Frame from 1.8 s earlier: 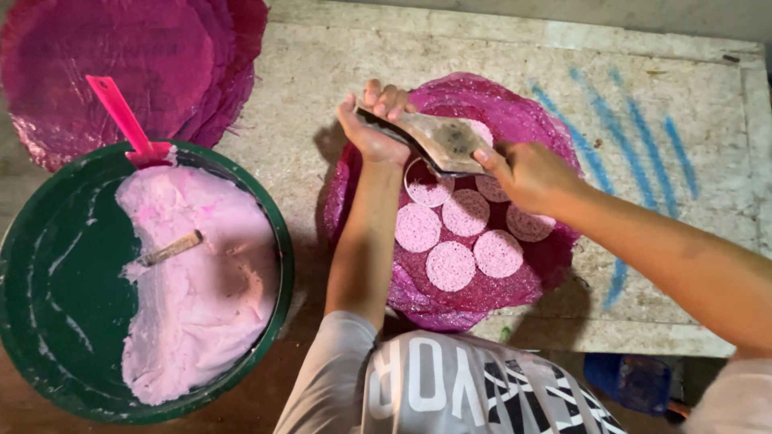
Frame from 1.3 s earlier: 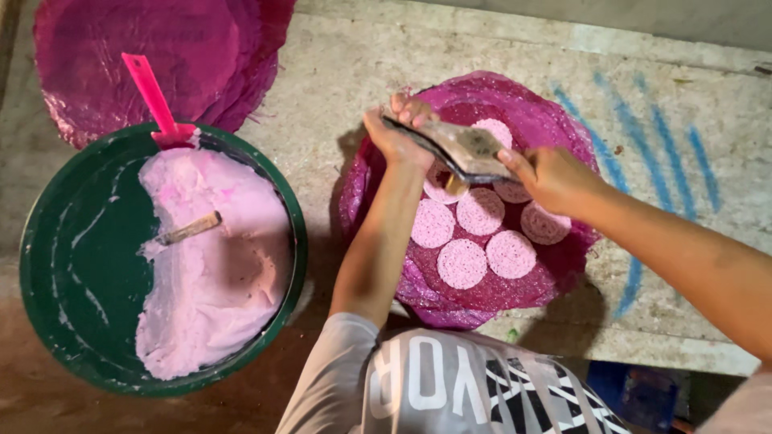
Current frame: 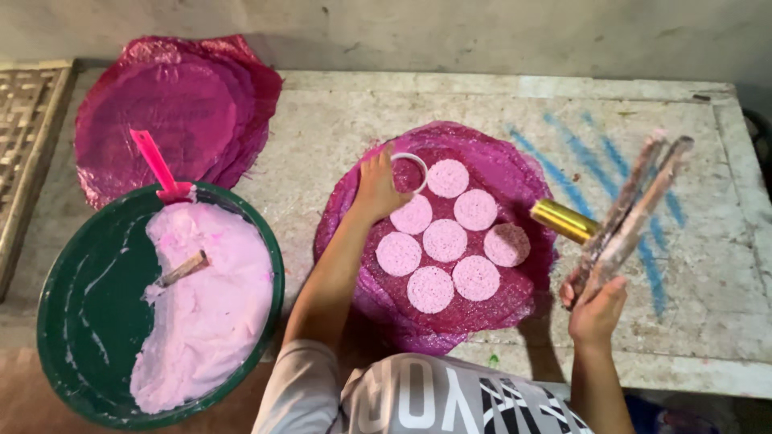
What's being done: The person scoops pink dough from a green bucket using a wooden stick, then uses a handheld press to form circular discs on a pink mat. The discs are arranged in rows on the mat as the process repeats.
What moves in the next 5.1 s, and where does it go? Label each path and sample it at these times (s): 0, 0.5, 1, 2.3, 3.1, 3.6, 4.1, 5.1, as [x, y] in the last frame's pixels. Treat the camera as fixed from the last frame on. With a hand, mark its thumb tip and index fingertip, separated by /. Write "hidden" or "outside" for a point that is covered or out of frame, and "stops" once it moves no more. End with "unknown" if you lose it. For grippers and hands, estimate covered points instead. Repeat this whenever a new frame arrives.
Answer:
wooden dough press with brass barrel: [619, 229] [660, 253] [643, 228] [314, 131] [314, 131] [314, 131] [314, 131] [317, 143]
white plastic ring mold: [407, 174] [414, 171] [344, 158] [322, 194] stops
dark red mesh mat with eight discs: [446, 241] [446, 241] [446, 241] [441, 244] [460, 242] [658, 151] [707, 151] [636, 179]
left hand: [413, 197]/[390, 143] [398, 164]/[394, 153] [331, 168]/[322, 159] [365, 249]/[353, 235] [395, 203]/[403, 195] [583, 111]/[591, 101] [561, 158]/[565, 133] [326, 270]/[321, 252]
right hand: [629, 279]/[576, 275] [664, 305]/[609, 295] [631, 277]/[601, 268] [425, 167]/[425, 150] [558, 213]/[557, 203] outside [692, 203]/[707, 182] [353, 150]/[353, 130]

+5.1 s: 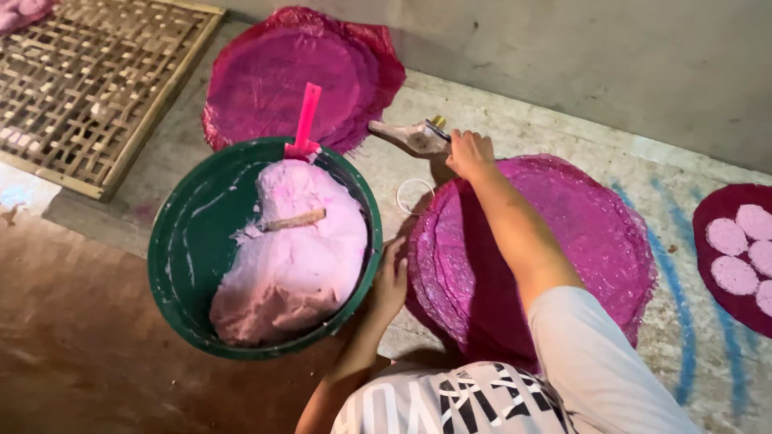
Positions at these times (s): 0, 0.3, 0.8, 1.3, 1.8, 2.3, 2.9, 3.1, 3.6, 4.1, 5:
wooden dough press with brass barrel: [419, 137] [456, 119] [646, 240] [530, 396] outside [242, 327] [147, 276] [150, 277] [150, 270] [218, 282] [204, 280]
white plastic ring mold: [415, 197] [415, 197] [462, 235] [485, 256] stops
wooden-handled dough stick: [294, 221] [294, 221] [294, 221] [294, 221] [294, 221] [294, 221] [260, 236] [300, 274] [311, 348] [288, 241] [253, 259]
left hand: [405, 258]/[405, 239] [400, 209]/[396, 200] [456, 257]/[459, 248] [528, 401]/[549, 378] outside/[462, 421] [244, 383]/[256, 363] [175, 284]/[146, 270] [183, 289]/[151, 275] [178, 280]/[135, 262] [221, 286]/[202, 241] [218, 282]/[214, 251]
right hand: [450, 153]/[456, 134] [482, 161]/[495, 148] [643, 297]/[616, 286] [602, 422]/[592, 370] outside [343, 239]/[323, 230] [302, 244]/[287, 237] [351, 282]/[323, 266] [328, 357]/[307, 335] [315, 251]/[302, 238] [226, 293]/[221, 284]

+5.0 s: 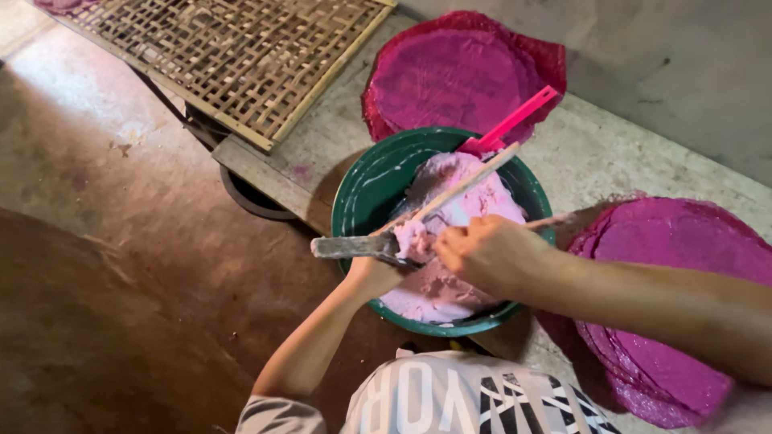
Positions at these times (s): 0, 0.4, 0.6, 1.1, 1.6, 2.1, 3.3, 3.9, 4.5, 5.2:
wooden dough press with brass barrel: [398, 235] [398, 227] [383, 223] [374, 214] [398, 229] [353, 178] [392, 191] [680, 368] outside [727, 254]
wooden-handled dough stick: [531, 225] [538, 232] [533, 240] [539, 242] [516, 240] [434, 244] hidden [452, 237] stops
left hand: [417, 241]/[411, 211] [415, 242]/[411, 202] [405, 233]/[398, 204] [394, 226]/[377, 191] [409, 231]/[407, 208] [371, 193]/[356, 179] [402, 232]/[404, 219] [648, 370]/[646, 336] outside [631, 174]/[655, 172]
right hand: [463, 251]/[458, 241] [469, 250]/[467, 242] [499, 262]/[493, 249] [496, 258]/[492, 241] [449, 253]/[450, 240] [446, 262]/[426, 225] [498, 232]/[506, 184] outside outside outside/[741, 320]

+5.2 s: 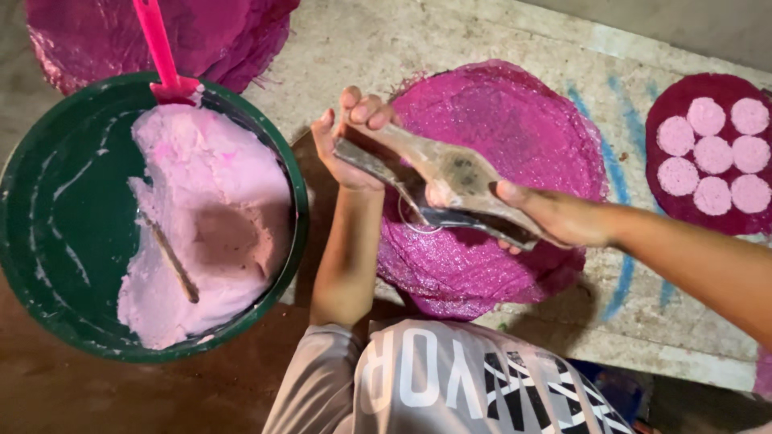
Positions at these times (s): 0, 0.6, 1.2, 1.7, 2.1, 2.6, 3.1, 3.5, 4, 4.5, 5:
wooden dough press with brass barrel: [449, 183] [444, 173] [451, 175] [441, 172] [538, 203] [602, 224] [606, 232] [585, 229] [478, 198] [444, 188] [436, 168]
white plastic ring mold: [421, 211] [421, 211] [421, 211] [421, 211] [423, 214] [429, 150] [435, 187] [434, 200] [430, 205] stops
left hand: [327, 118]/[348, 108] [338, 104]/[357, 99] [350, 108]/[371, 101] [347, 102]/[375, 89] [426, 248]/[422, 172] [429, 183]/[400, 111] [404, 217]/[364, 174] [415, 233]/[423, 216] [355, 112]/[406, 116] [335, 129]/[363, 134] [327, 102]/[355, 117]
right hand: [507, 186]/[491, 235] [493, 188]/[494, 223] [496, 189]/[500, 236] [493, 201]/[485, 224] [580, 274]/[517, 234] [633, 298]/[563, 254] [640, 308]/[571, 256] [616, 295]/[549, 255] [525, 197]/[512, 244] [486, 188]/[504, 234] [473, 180]/[480, 204]

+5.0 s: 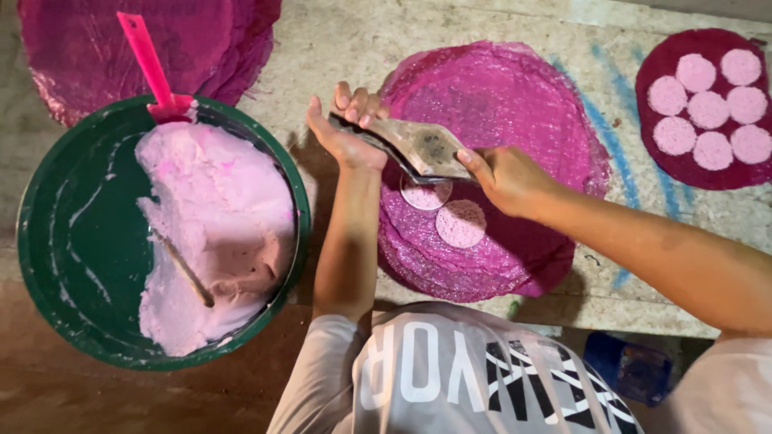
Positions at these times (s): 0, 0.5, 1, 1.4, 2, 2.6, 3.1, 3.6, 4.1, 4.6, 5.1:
wooden dough press with brass barrel: [425, 151] [426, 148] [444, 146] [577, 177] [583, 204] [492, 432] [228, 334] outside outside outside outside
white plastic ring mold: [426, 187] [426, 187] [426, 187] [429, 200] [431, 134] stops
wooden-handled dough stick: [186, 270] [186, 270] [186, 270] [186, 270] [186, 270] [186, 270] [186, 270] [186, 270] [185, 284] [184, 300] [183, 318]
left hand: [312, 102]/[341, 112] [328, 97]/[354, 106] [352, 123]/[377, 108] [431, 229]/[425, 159] [524, 257]/[566, 178] [449, 416]/[466, 398] [136, 363]/[140, 355] [47, 341]/[32, 343] [52, 325]/[32, 324] [46, 325]/[19, 322] outside
right hand: [462, 156]/[474, 180] [475, 144]/[497, 179] [506, 169]/[497, 190] [606, 240]/[550, 232] [608, 284]/[587, 278] outside/[544, 411] [399, 278]/[379, 272] [140, 301]/[113, 234] [164, 233]/[142, 222] [169, 240]/[173, 233] [199, 323]/[175, 314]

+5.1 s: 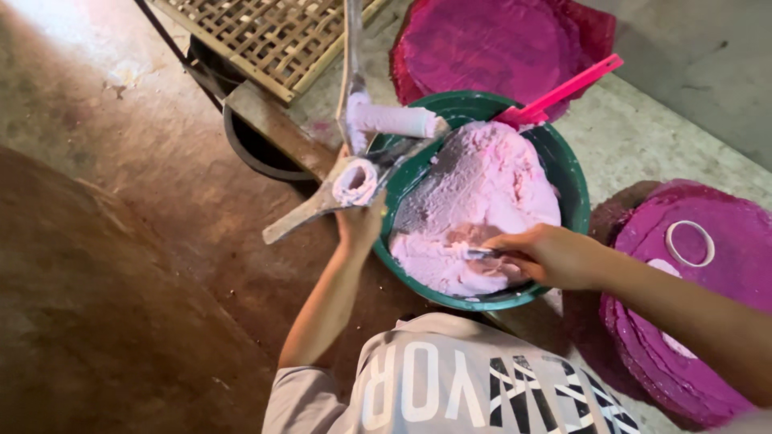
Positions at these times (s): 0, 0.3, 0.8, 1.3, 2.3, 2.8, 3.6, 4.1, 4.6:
wooden dough press with brass barrel: [357, 162] [399, 173] [414, 160] [410, 174] [423, 199] [432, 200] [396, 190] [419, 203] [388, 151]
wooden-handled dough stick: [501, 253] [578, 220] [576, 171] [608, 218] [584, 235] [569, 233] [591, 232] [550, 227] [467, 229]
left hand: [383, 181]/[369, 154] [423, 187]/[404, 137] [438, 167]/[430, 137] [436, 195]/[424, 149] [436, 211]/[436, 180] [438, 206]/[440, 176] [420, 208]/[410, 166] [432, 213]/[429, 168] [414, 163]/[393, 130]
right hand: [509, 265]/[486, 247] [586, 236]/[558, 214] [565, 176]/[535, 159] [570, 232]/[557, 214] [547, 247]/[530, 224] [492, 237]/[486, 220] [544, 245]/[526, 220] [477, 255]/[480, 227] [471, 253]/[459, 210]

